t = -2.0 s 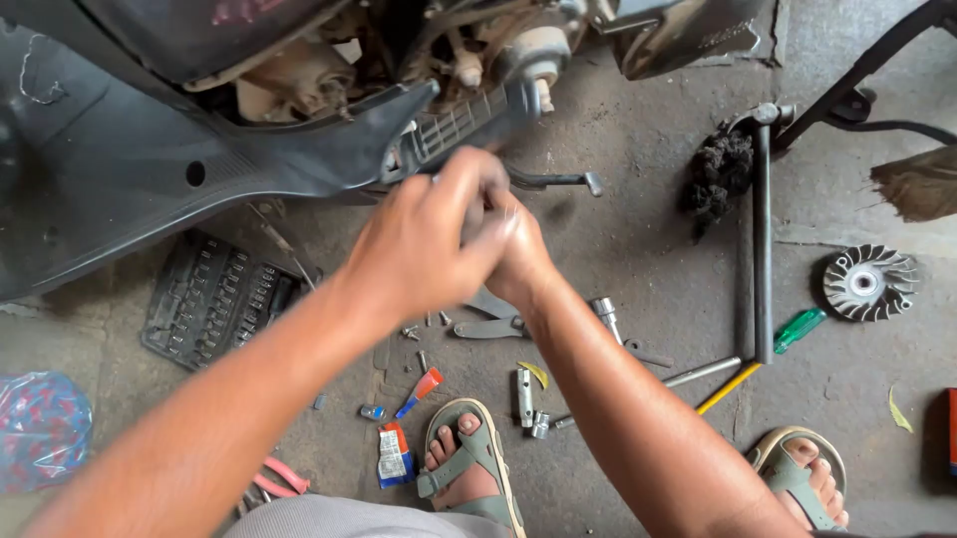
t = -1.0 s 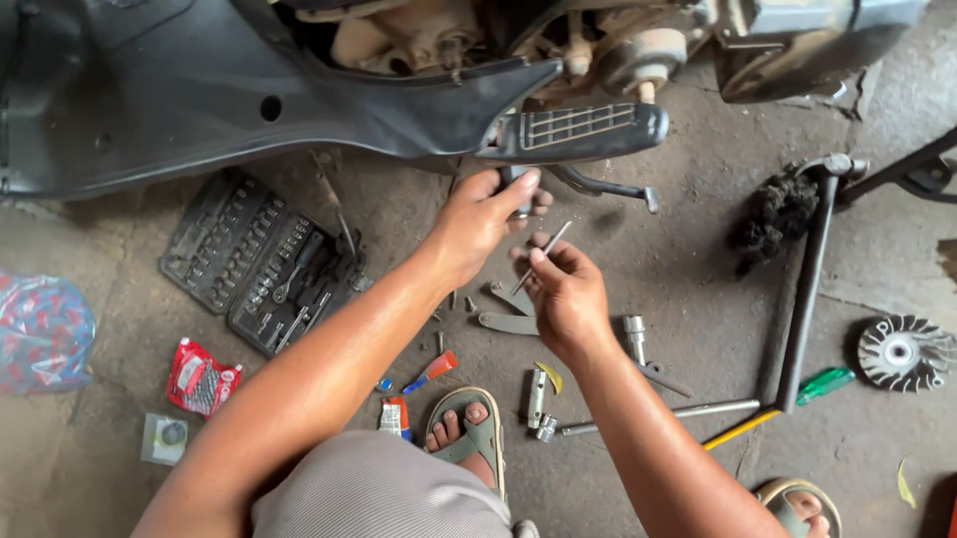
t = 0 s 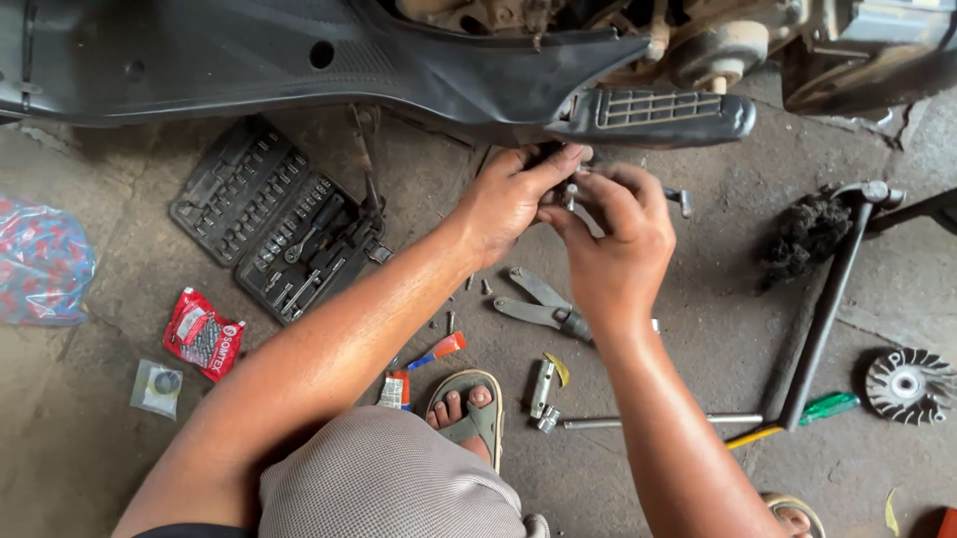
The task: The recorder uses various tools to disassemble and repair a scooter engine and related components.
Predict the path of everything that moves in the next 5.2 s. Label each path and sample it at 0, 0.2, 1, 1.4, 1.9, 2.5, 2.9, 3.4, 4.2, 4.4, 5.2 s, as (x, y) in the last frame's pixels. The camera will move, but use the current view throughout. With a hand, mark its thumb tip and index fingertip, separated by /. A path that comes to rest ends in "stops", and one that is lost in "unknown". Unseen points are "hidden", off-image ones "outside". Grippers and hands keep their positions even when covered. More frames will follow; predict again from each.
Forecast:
small silver sliding T-handle socket wrench: (570, 199) (566, 183) (550, 176) (559, 178) (589, 201) (556, 194) (574, 203) (583, 207) (564, 201) (571, 193) (558, 192)
left hand: (572, 150)/(586, 159) (554, 146)/(574, 159) (540, 176)/(521, 156) (512, 166)/(509, 166) (577, 131)/(579, 129) (566, 110)/(576, 104) (567, 107)/(577, 96) (552, 118)/(563, 105) (544, 90)/(553, 91) (565, 85)/(581, 93) (564, 80)/(574, 94)
right hand: (556, 205)/(579, 176) (536, 200)/(571, 152) (598, 157)/(694, 124) (547, 132)/(586, 137) (597, 139)/(588, 136) (561, 138)/(602, 125) (584, 144)/(559, 154) (606, 168)/(567, 178) (606, 176)/(567, 183) (629, 169)/(576, 174) (579, 148)/(536, 148)

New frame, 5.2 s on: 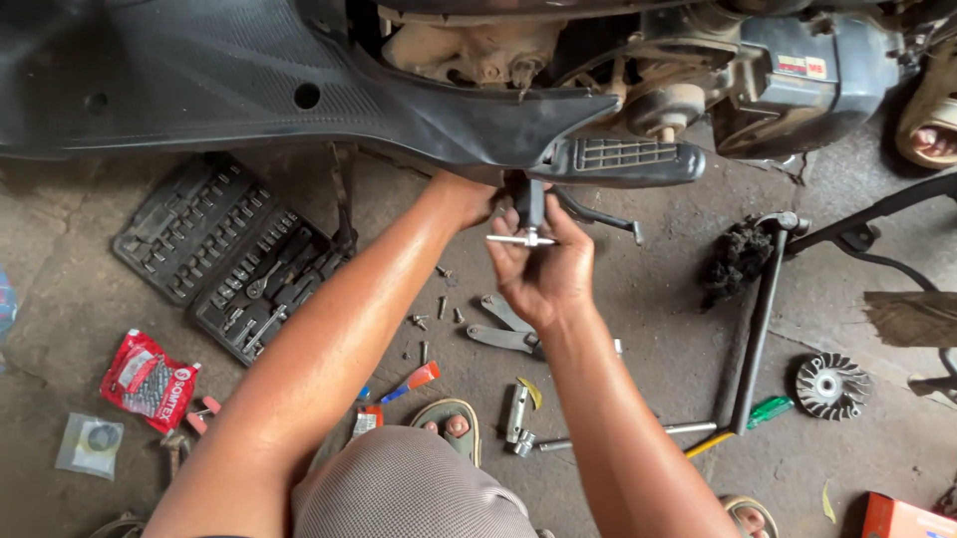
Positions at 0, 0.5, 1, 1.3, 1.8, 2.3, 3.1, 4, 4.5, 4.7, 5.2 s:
small silver sliding T-handle socket wrench: (531, 239) (513, 235) (543, 224) (539, 231) (524, 233) (539, 232) (536, 228) (531, 236) (540, 226) (551, 205) (529, 219)
left hand: (533, 144)/(541, 156) (531, 156)/(540, 147) (518, 140)/(527, 142) (522, 137)/(531, 145) (519, 135)/(526, 133) (524, 131)/(532, 132) (517, 132)/(527, 125) (525, 134)/(526, 148) (528, 164)/(533, 130) (535, 128)/(540, 121) (542, 105)/(550, 119)
right hand: (551, 201)/(515, 200) (513, 201)/(542, 185) (563, 188)/(540, 196) (556, 185)/(530, 204) (529, 248)/(552, 178) (534, 181)/(517, 178) (564, 229)/(601, 189) (542, 181)/(544, 175) (554, 172)/(524, 190) (574, 154)/(541, 157) (536, 197)/(550, 151)

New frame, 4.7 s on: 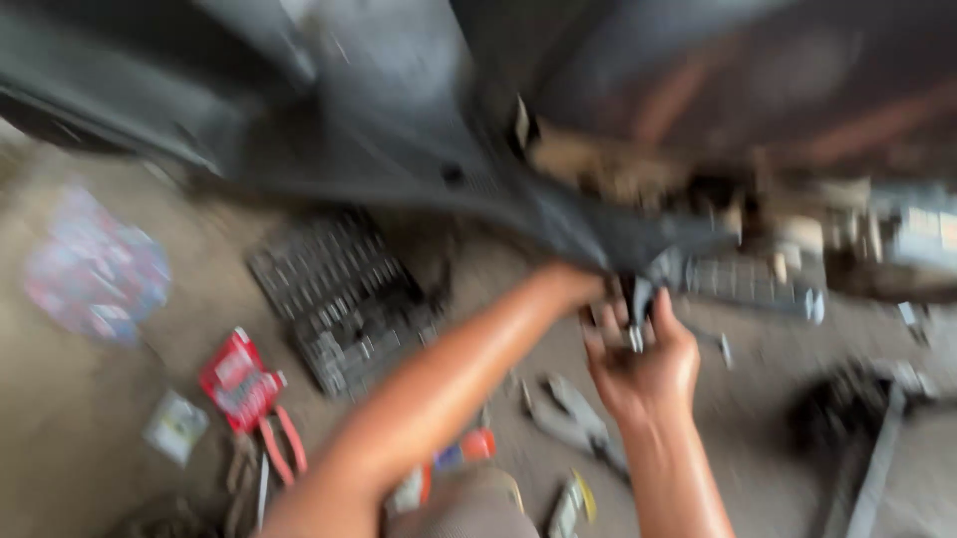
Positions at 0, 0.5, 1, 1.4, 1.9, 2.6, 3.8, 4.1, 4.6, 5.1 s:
small silver sliding T-handle socket wrench: (636, 338) (612, 346) (609, 334) (622, 333) (632, 342) (629, 335) hidden hidden hidden hidden
left hand: (630, 265)/(634, 259) (641, 248)/(646, 261) (619, 272)/(638, 284) (636, 291)/(656, 306) (631, 289)/(649, 309) (624, 312)/(636, 318) (608, 304)/(594, 322) (615, 309)/(588, 323) (609, 309)/(596, 316) (600, 323)/(568, 341)
right hand: (667, 298)/(635, 294) (624, 328)/(644, 291) (601, 303)/(652, 284) (617, 325)/(670, 294) (595, 331)/(662, 304) (605, 302)/(633, 308) (623, 298)/(605, 290) (630, 309)/(605, 299) (605, 320)/(631, 286) (598, 303)/(627, 294)

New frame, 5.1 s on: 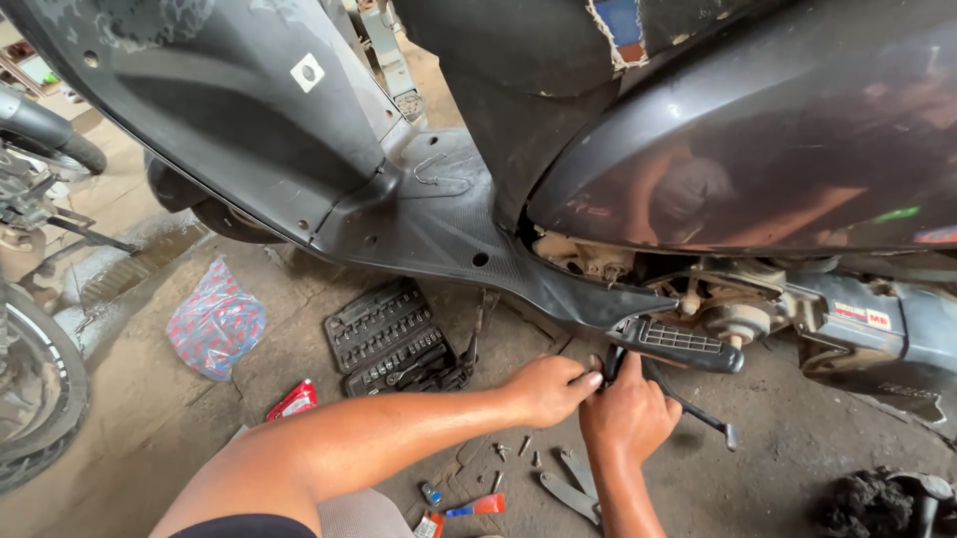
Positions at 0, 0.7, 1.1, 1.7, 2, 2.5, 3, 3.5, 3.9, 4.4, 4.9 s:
small silver sliding T-handle socket wrench: hidden hidden (584, 392) (587, 389) (586, 402) (604, 419) (578, 412) (576, 390) (585, 395) (582, 386) (581, 382)
left hand: (596, 376)/(569, 392) (599, 372)/(624, 376) (588, 361)/(599, 370) (591, 374)/(618, 386) (597, 366)/(600, 361) (618, 353)/(626, 352) (616, 345)/(615, 349) (594, 345)/(602, 349) (574, 377)/(602, 389) (575, 374)/(608, 381) (566, 363)/(602, 377)
right hand: (598, 359)/(627, 354) (596, 355)/(627, 344) (554, 392)/(605, 350) (593, 359)/(609, 362) (594, 354)/(607, 356) (621, 379)/(610, 389) (595, 377)/(604, 386) (581, 360)/(595, 359) (577, 375)/(585, 362) (570, 379)/(618, 352) (584, 394)/(620, 355)

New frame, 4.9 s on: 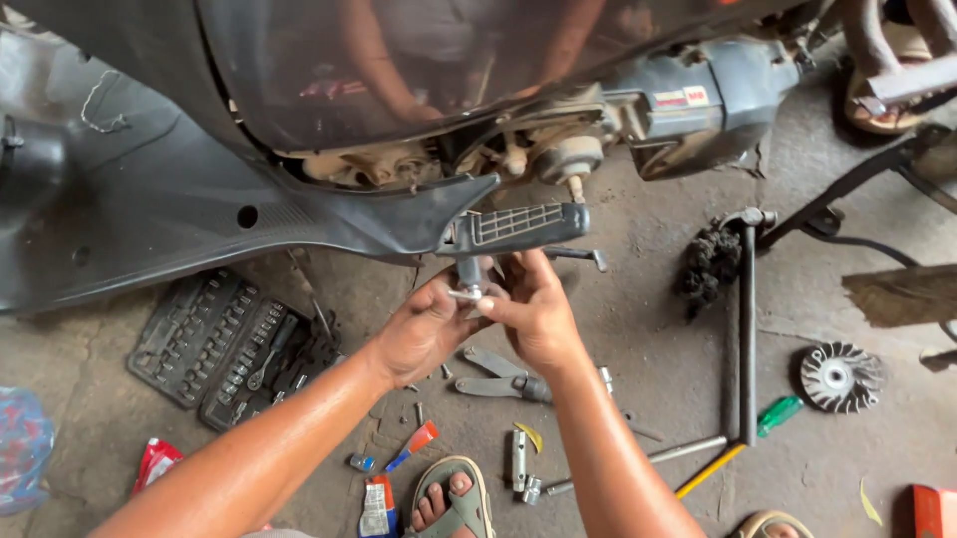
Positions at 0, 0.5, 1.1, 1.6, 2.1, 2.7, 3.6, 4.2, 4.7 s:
small silver sliding T-handle socket wrench: (471, 294) (487, 290) (495, 283) (503, 277) (511, 290) (519, 303) (493, 295) (474, 297) (483, 305)
left hand: (441, 293)/(489, 273) (481, 287)/(497, 268) (504, 281)/(500, 257) (499, 274)/(491, 274) (507, 292)/(484, 284) (494, 224)/(493, 215) (493, 209)/(500, 196) (480, 224)/(524, 241) (466, 227)/(485, 256)
right hand: (480, 305)/(495, 237) (465, 301)/(472, 263) (469, 306)/(471, 261) (512, 298)/(482, 247) (501, 261)/(472, 258) (522, 257)/(512, 275) (476, 270)/(494, 258) (482, 288)/(491, 264) (499, 305)/(511, 263)

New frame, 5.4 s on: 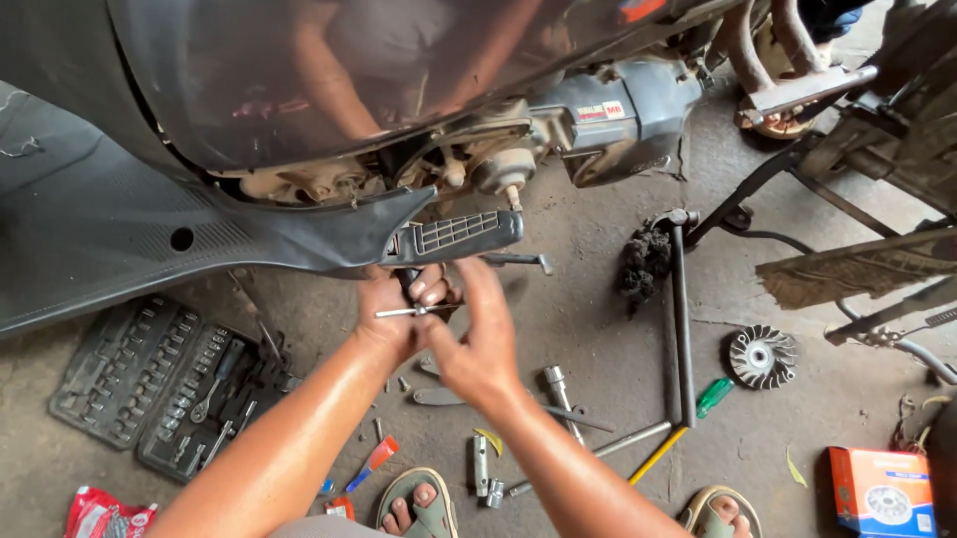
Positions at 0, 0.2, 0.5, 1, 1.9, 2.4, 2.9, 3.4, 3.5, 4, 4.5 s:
small silver sliding T-handle socket wrench: (417, 309) (411, 312) (387, 317) (404, 306) (446, 326) (426, 317) (443, 304) (419, 312) (415, 321) (404, 314) (401, 305)
left hand: (381, 233)/(419, 254) (400, 237)/(418, 249) (387, 235)/(411, 266) (389, 242)/(409, 255) (429, 262)/(427, 247) (412, 240)/(415, 225) (416, 233)/(423, 234) (404, 232)/(410, 228) (402, 234)/(411, 216) (398, 232)/(405, 229) (385, 231)/(415, 235)
right hand: (430, 320)/(453, 251) (402, 315)/(428, 262) (392, 308)/(423, 253) (407, 293)/(407, 251) (412, 296)/(415, 294) (415, 287)/(418, 281) (440, 262)/(427, 285) (419, 341)/(414, 287) (419, 329)/(416, 272) (395, 281)/(407, 258) (405, 286)/(408, 242)

